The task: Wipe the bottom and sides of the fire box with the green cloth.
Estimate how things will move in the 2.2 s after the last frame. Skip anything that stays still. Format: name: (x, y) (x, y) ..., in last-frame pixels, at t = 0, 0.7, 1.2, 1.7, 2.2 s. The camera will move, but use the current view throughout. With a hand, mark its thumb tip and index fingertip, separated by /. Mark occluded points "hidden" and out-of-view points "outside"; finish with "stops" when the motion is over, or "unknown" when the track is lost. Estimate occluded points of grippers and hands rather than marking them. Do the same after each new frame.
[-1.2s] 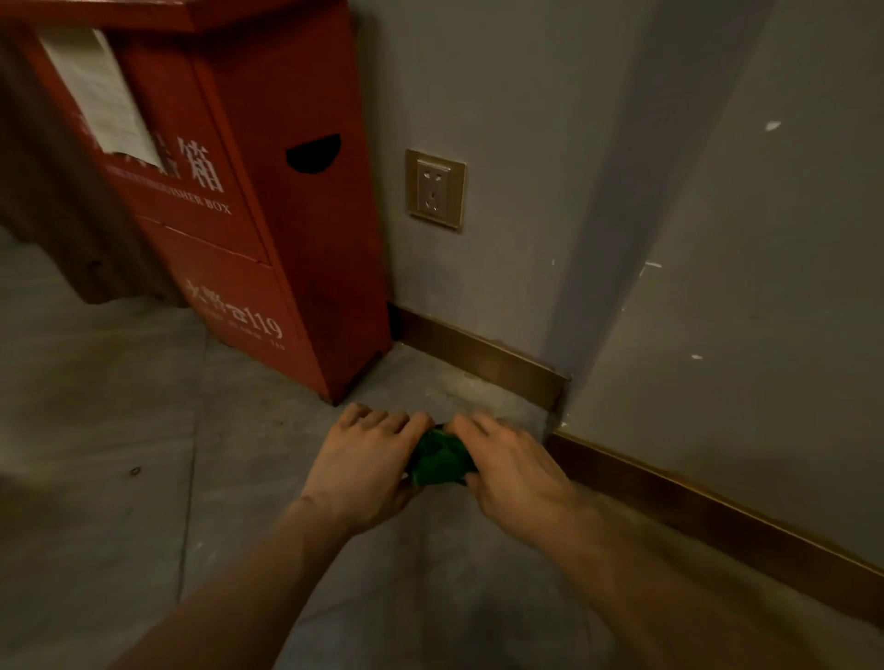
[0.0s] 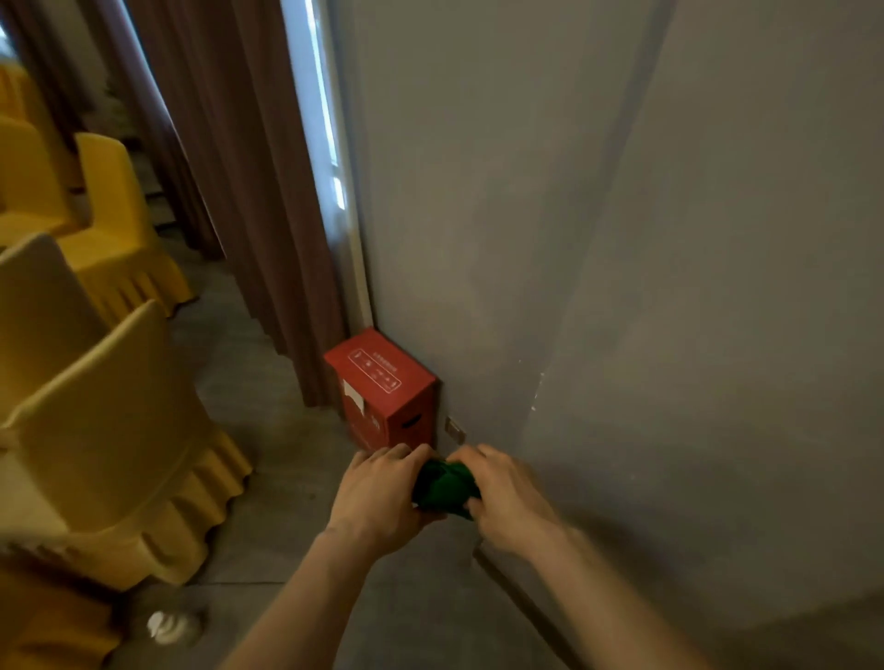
green cloth: (445, 488) (353, 358) (354, 339) (387, 361) (387, 375)
left hand: (447, 510)/(439, 459) (350, 371)/(352, 332) (348, 347)/(354, 317) (382, 365)/(385, 346) (387, 390)/(379, 360)
right hand: (468, 499)/(447, 462) (376, 366)/(355, 334) (370, 353)/(357, 324) (393, 367)/(388, 350) (387, 391)/(388, 360)

